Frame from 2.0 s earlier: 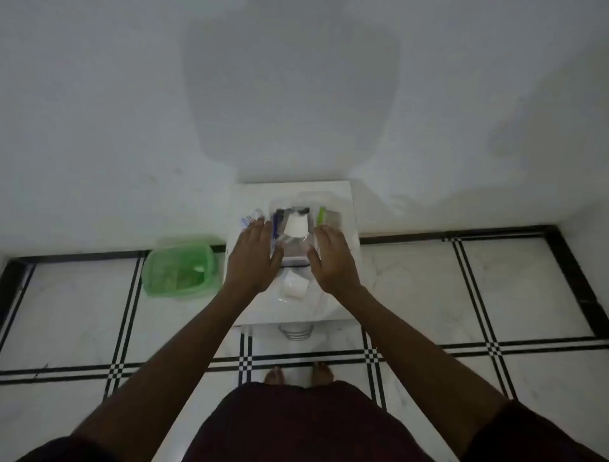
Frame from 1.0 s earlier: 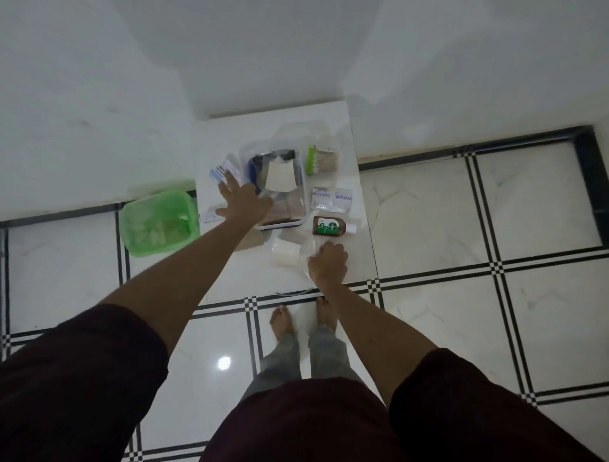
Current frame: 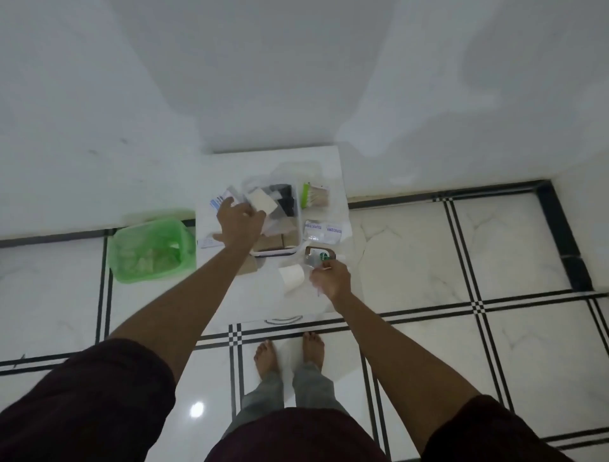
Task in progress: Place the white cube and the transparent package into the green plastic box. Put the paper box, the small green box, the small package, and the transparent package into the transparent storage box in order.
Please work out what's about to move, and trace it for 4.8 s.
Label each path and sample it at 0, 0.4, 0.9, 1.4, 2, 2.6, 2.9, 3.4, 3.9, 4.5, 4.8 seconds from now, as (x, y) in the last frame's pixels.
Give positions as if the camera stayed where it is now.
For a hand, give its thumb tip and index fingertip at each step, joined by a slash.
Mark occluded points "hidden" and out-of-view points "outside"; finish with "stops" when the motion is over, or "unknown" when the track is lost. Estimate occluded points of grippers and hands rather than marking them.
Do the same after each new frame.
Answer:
white gauze pad in clear packet: (262, 201) (238, 216) (133, 254) (79, 249) (119, 245) hidden hidden hidden hidden hidden hidden
white gauze pad in clear packet: (292, 276) (295, 287) (217, 250) (146, 242) (162, 250) (165, 249) stops
brown bandage roll: (248, 265) (248, 265) (248, 265) (248, 265) (248, 265) (248, 265) (248, 265) (248, 265) (248, 265) (242, 267) (210, 251)
cotton swab tub with green lid: (315, 196) (315, 196) (315, 196) (315, 196) (315, 196) (315, 196) (315, 196) (315, 196) (315, 196) (312, 193) (313, 183)
left hand: (261, 214)/(260, 215) (234, 233)/(227, 240) (130, 275)/(123, 275) (71, 265)/(72, 263) (108, 260)/(107, 257) (97, 243)/(98, 235) (140, 243)/(141, 233) (220, 256)/(223, 242) (230, 260)/(230, 242) (231, 275)/(231, 271) (202, 265)/(198, 253)
right hand: (314, 275)/(314, 272) (306, 261)/(305, 263) (232, 245)/(232, 241) (137, 229)/(145, 231) (151, 250)/(157, 251) (134, 242)/(134, 234) (174, 230)/(171, 221) (260, 241)/(255, 233) (302, 212)/(299, 196) (319, 209)/(317, 190) (313, 204)/(319, 185)

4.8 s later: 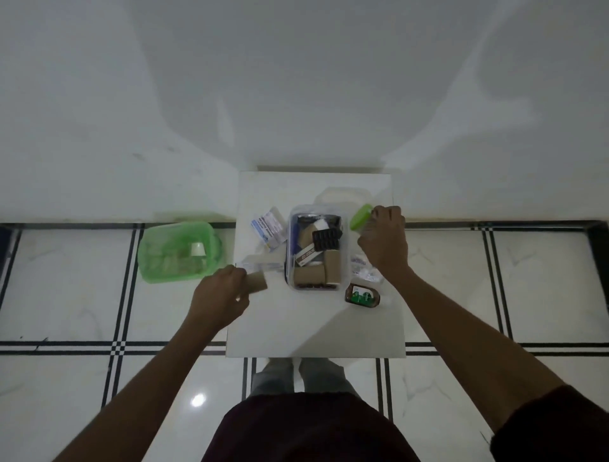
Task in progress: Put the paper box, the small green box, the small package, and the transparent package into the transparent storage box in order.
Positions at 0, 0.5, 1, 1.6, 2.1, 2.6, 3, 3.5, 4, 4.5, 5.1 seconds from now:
brown bandage roll: (252, 283) (311, 273) (320, 281) stops
cotton swab tub with green lid: (367, 220) (323, 230) (314, 252) (323, 258) stops
brown antiseptic bottle with green label: (363, 296) (363, 296) (360, 295) (357, 293) (368, 277) (313, 223) (315, 234) (320, 229) (326, 225) stops
slim white ointment box: (257, 267) (257, 267) hidden hidden (265, 258) (277, 189) (303, 207) (333, 227) (336, 236) (329, 240) (322, 237)
left hand: (243, 296)/(240, 283) (315, 279)/(319, 269) (288, 273)/(289, 266) (270, 279)/(272, 259) (256, 274)/(258, 270) (276, 194)/(277, 189) (305, 215)/(298, 203) (324, 227)/(329, 214) (334, 239)/(332, 230) (316, 257)/(312, 236) (269, 234)/(259, 221)
right hand: (365, 242)/(373, 221) (325, 250)/(330, 223) (318, 263)/(316, 240) (358, 310)/(360, 283) (366, 291)/(371, 266) (317, 230)/(309, 211) (322, 240)/(316, 233) (353, 254)/(348, 242) (348, 256)/(345, 243) (348, 258)/(348, 243) (369, 272)/(371, 250)

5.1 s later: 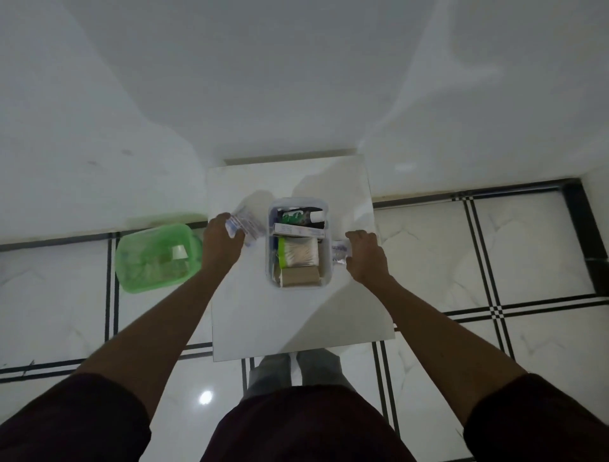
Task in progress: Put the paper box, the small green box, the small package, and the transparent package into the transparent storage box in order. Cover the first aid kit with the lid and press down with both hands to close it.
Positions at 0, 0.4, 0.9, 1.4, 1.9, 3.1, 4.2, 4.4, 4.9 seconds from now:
clear packet with blue and white print: (245, 225) (244, 222) (241, 250) (230, 238) (263, 223) (294, 216) (258, 224) stops
small white and purple sachet: (342, 251) (340, 241) (344, 228) (299, 230) (302, 234) (300, 235) (263, 236) stops
clear plastic storage box: (299, 243) (299, 243) (299, 243) (299, 243) (299, 243) (299, 243) (257, 248) (265, 247) (281, 243)
black lid with first aid label: hidden hidden hidden hidden hidden hidden (301, 252) (308, 251) (304, 221)
left hand: (241, 233)/(231, 220) (261, 219)/(218, 215) (236, 240)/(232, 231) (224, 247)/(219, 239) (250, 230)/(247, 221) (284, 232)/(285, 223) (225, 266)/(229, 256) (233, 263)/(237, 257) (262, 254)/(262, 244)
right hand: (348, 260)/(349, 238) (342, 250)/(350, 235) (346, 232)/(358, 230) (312, 228)/(318, 217) (312, 241)/(317, 231) (300, 235)/(307, 213) (330, 269)/(334, 273) (335, 267)/(332, 273) (279, 243)/(288, 230)

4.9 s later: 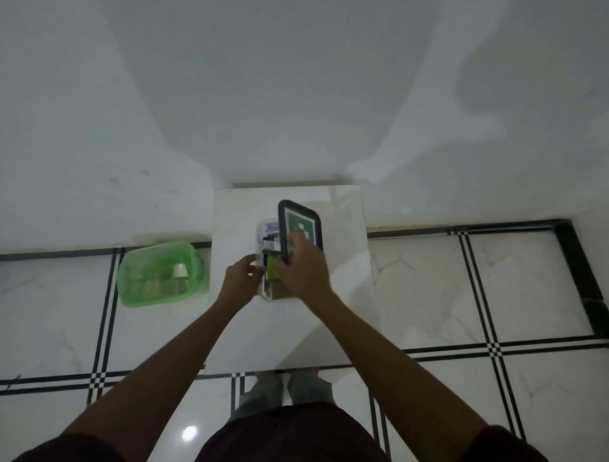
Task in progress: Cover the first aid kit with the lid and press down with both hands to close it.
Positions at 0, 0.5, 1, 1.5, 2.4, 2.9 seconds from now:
black lid with first aid label: (301, 237) (288, 256) stops
left hand: (261, 268)/(261, 259) (262, 252)/(259, 256) (252, 264)/(258, 279) (256, 265)/(261, 278) (277, 237)/(260, 221) (277, 235)/(262, 220)
right hand: (277, 256)/(286, 245) (317, 259)/(327, 252) (313, 265)/(318, 267) (308, 255)/(308, 265) (279, 246)/(296, 221) (279, 242)/(298, 220)

